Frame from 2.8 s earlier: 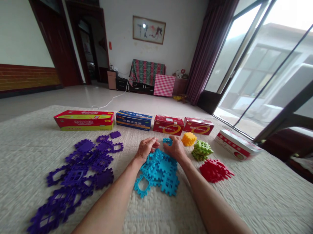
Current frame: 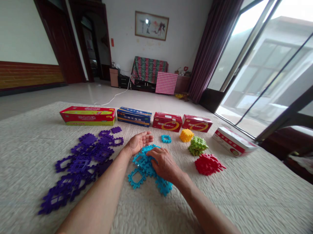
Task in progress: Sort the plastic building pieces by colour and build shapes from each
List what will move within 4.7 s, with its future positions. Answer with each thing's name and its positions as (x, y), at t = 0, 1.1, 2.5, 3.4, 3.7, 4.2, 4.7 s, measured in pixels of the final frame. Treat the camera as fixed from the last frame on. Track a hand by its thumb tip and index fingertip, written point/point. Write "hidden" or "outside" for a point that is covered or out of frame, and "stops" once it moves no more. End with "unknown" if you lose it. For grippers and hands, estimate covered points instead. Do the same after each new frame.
small blue frame piece: (151, 150) (169, 153) (166, 137) (168, 138) (168, 138) (168, 138) hidden
solid blue square piece: (161, 160) (161, 160) (161, 160) (162, 159) (161, 159) (160, 147) (166, 136)
left hand: (146, 133)/(150, 133) (151, 137)/(152, 135) (151, 136)/(153, 134) (158, 160)/(164, 152) (157, 164)/(164, 155) (158, 153)/(160, 144) (166, 140)/(163, 135)
right hand: (153, 160)/(145, 156) (173, 158)/(170, 149) (170, 141)/(165, 132) (177, 157)/(171, 155) (177, 156)/(171, 155) (177, 157)/(171, 155) (177, 157)/(174, 156)

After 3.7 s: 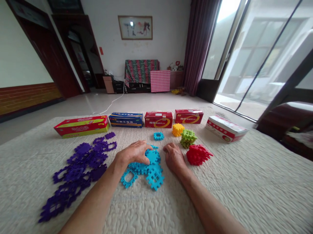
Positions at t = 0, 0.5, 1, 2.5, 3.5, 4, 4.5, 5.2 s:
solid blue square piece: (152, 156) (150, 145) (158, 133) (158, 135) (158, 135) hidden hidden hidden
blue window grid piece: (155, 177) (155, 177) (155, 177) (156, 176) (150, 161) (158, 133) stops
left hand: (148, 162)/(154, 152) (148, 151)/(150, 142) (158, 137)/(154, 134) (153, 182)/(161, 170) (152, 166)/(153, 152) (160, 134)/(156, 129) (162, 135)/(157, 131) (152, 146)/(153, 141)
right hand: (168, 152)/(163, 151) (168, 152)/(163, 151) (169, 152)/(167, 151) (173, 163)/(168, 161) (170, 155)/(167, 156) stops

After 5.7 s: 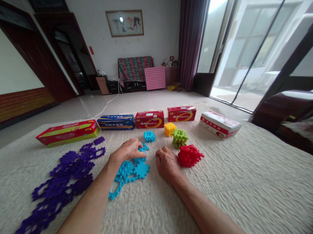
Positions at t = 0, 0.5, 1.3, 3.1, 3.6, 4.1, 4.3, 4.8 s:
blue open frame piece: hidden hidden hidden (147, 156) (147, 154) (147, 153) (146, 152) (149, 133)
left hand: (145, 154)/(143, 149) (145, 143)/(146, 134) (143, 144)/(146, 136) (143, 160)/(147, 153) unknown

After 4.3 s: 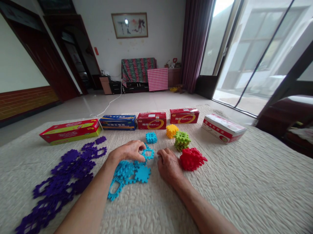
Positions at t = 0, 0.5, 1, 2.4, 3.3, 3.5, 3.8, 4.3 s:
blue open frame piece: (148, 153) (151, 134) (151, 135) (150, 135) (150, 135) (150, 135) hidden hidden
blue toothed cutout piece: hidden (140, 160) (140, 160) hidden (145, 162) (144, 152) (149, 134) (151, 133)
left hand: (143, 160)/(145, 150) (149, 140)/(148, 133) (147, 140)/(146, 132) (143, 155)/(145, 154) (141, 167)/(139, 164) (142, 158)/(141, 154) (147, 139)/(145, 137) (148, 136)/(147, 135)

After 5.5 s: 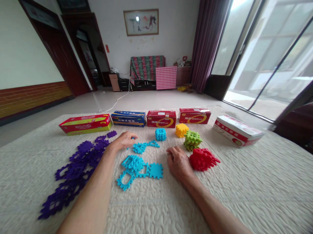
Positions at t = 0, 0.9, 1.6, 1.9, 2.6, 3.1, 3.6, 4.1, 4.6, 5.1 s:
blue square frame piece: (139, 148) (155, 154) (156, 154) (156, 154) (160, 129) stops
blue toothed frame piece: hidden hidden hidden hidden (141, 148) (141, 148) (141, 147) (146, 153) stops
right hand: (171, 155)/(166, 153) (171, 155)/(166, 153) (171, 155)/(166, 153) (171, 155)/(166, 153) (171, 155)/(166, 153) (171, 155)/(167, 153) (171, 155)/(166, 153) (172, 154)/(167, 153) (165, 156)/(161, 154) (156, 182)/(150, 163)

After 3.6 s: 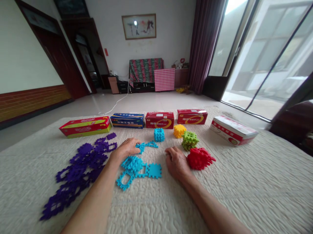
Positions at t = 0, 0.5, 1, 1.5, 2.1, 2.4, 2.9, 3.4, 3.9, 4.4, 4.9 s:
solid blue square piece: (155, 170) (155, 170) (155, 170) (154, 170) (157, 162) (157, 162) (158, 131) stops
blue toothed frame piece: (140, 148) (145, 154) (144, 155) (144, 155) (144, 155) (144, 155) (144, 155) (144, 155) hidden hidden hidden
blue window grid piece: (134, 163) (134, 163) (134, 163) (134, 163) (134, 163) (134, 163) (134, 163) (134, 163) (134, 163) (134, 163) (140, 157)
left hand: (138, 150)/(142, 144) (141, 152)/(145, 147) (136, 148)/(139, 145) (135, 145)/(137, 143) (136, 144)/(138, 143) (136, 144)/(138, 144) (136, 144)/(139, 143) (136, 144)/(139, 143) (136, 144)/(139, 143) (136, 146)/(142, 142) (136, 144)/(140, 142)
right hand: (169, 155)/(165, 153) (170, 154)/(165, 153) (163, 156)/(160, 155) (154, 182)/(149, 163) (158, 168)/(153, 157) (159, 170)/(153, 159) (159, 135)/(157, 128) (159, 135)/(155, 128) (150, 161)/(143, 153) (150, 157)/(144, 152) (150, 165)/(138, 160)

